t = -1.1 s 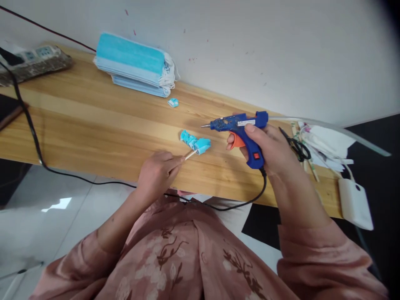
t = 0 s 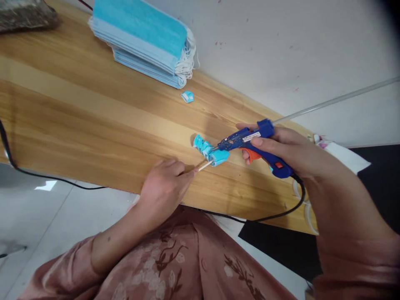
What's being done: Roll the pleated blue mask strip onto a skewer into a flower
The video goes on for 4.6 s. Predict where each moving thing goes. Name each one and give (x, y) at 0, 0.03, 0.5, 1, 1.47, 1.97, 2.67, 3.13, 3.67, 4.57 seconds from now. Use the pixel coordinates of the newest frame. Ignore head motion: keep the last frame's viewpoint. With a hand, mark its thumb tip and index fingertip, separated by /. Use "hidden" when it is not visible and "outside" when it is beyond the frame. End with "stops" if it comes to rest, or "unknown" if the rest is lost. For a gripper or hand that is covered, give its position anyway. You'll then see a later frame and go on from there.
blue hot glue gun: (251, 140) (251, 140) (252, 138) (252, 137) (248, 137) (289, 127) (275, 143) (273, 135) (276, 139) (276, 139)
left hand: (195, 174)/(189, 181) (194, 174)/(189, 181) (194, 174)/(192, 178) (195, 174)/(190, 179) (195, 174)/(190, 180) (194, 173)/(192, 175) (191, 173)/(192, 169) (189, 172)/(191, 168) (191, 174)/(193, 167) (196, 176)/(194, 170)
right hand: (246, 138)/(235, 137) (246, 139)/(234, 138) (246, 136)/(236, 133) (245, 136)/(245, 148) (238, 142)/(246, 153) (283, 128)/(269, 116) (273, 152)/(290, 126) (271, 143)/(293, 123) (250, 176)/(246, 159) (215, 161)/(210, 157)

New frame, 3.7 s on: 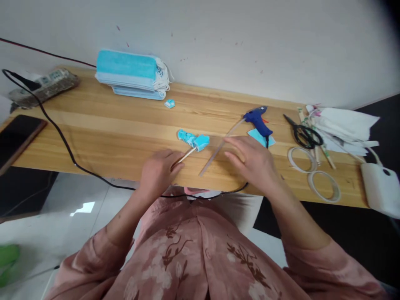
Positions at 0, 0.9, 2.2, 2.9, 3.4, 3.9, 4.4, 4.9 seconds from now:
blue mask-strip flower on a wooden skewer: (199, 142) (195, 142) (192, 139) (189, 139) stops
left hand: (181, 162)/(184, 157) (183, 160)/(184, 159) (179, 158)/(182, 162) stops
right hand: (227, 151)/(221, 138) (199, 147)/(195, 145) (198, 144)/(191, 143) (191, 139)/(190, 143) (194, 138)/(186, 137) (191, 138)/(188, 141) (184, 133)/(187, 140) (188, 133)/(185, 134)

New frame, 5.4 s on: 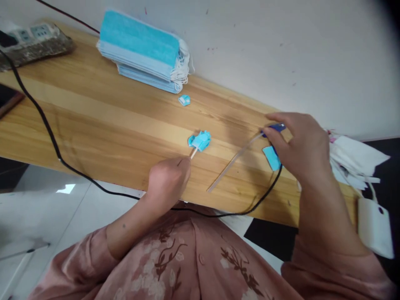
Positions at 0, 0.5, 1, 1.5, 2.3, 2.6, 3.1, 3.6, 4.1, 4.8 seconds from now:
blue hot glue gun: (275, 129) (282, 135) (290, 131) (309, 120) (187, 118) (187, 118) (179, 118) (179, 118) (185, 122) (182, 123)
right hand: (262, 130)/(258, 120) (270, 146)/(278, 132) (284, 137)/(291, 125) (312, 127)/(299, 127) (206, 129)/(223, 142) (207, 131)/(223, 139) (205, 130)/(212, 137) (209, 127)/(221, 139) (207, 131)/(213, 136) (206, 132)/(203, 134)

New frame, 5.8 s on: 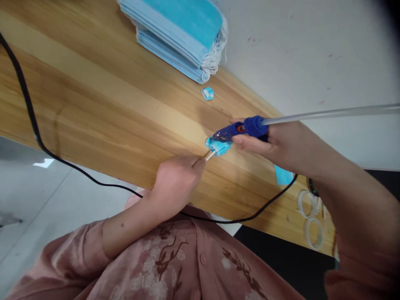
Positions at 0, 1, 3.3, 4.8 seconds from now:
blue hot glue gun: (242, 131) (267, 124) hidden (253, 134)
blue mask-strip flower on a wooden skewer: (219, 147) (221, 145) (233, 155) (220, 147)
left hand: (199, 166)/(199, 169) (197, 165)/(197, 168) (315, 244)/(289, 228) (204, 168)/(197, 169)
right hand: (231, 137)/(228, 141) (255, 136)/(244, 132) unknown

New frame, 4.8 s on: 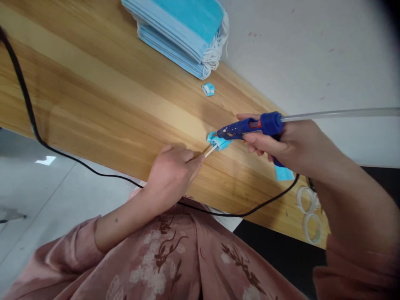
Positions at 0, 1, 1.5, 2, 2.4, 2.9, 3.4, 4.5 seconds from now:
blue hot glue gun: (253, 128) (247, 123) (270, 108) (296, 161) (293, 169) (304, 171) (333, 173) (292, 171)
right hand: (240, 134)/(236, 134) (235, 132)/(229, 137) (256, 116)/(248, 118) (305, 157)/(276, 163) (303, 168)/(273, 168) (312, 173)/(291, 153) (321, 176)/(341, 156) (249, 154)/(241, 142)

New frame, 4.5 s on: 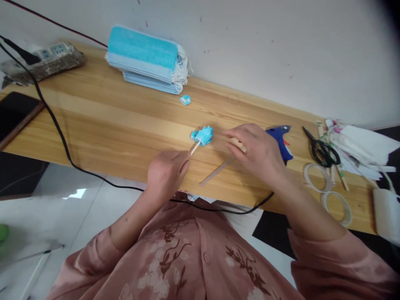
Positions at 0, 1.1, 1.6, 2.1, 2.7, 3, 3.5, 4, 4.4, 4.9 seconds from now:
blue mask-strip flower on a wooden skewer: (204, 136) (198, 137) (197, 138) (198, 138) (192, 125) (209, 105) (258, 115) (249, 121) (236, 117) (239, 112)
left hand: (186, 158)/(188, 163) (189, 161)/(191, 156) (187, 157)/(190, 158) (187, 158)/(189, 154) (178, 148)/(184, 150) (196, 142)/(195, 137) (224, 144)/(224, 145) (221, 137)/(219, 143) (218, 134)/(215, 140) (219, 132)/(217, 137)
right hand: (226, 142)/(218, 134) (201, 138)/(200, 141) (200, 133)/(206, 140) (188, 130)/(198, 133) (245, 112)/(230, 101) (276, 132)/(261, 123) (254, 144)/(287, 76) (238, 135)/(270, 72) (252, 133)/(323, 71) (243, 129)/(304, 75)

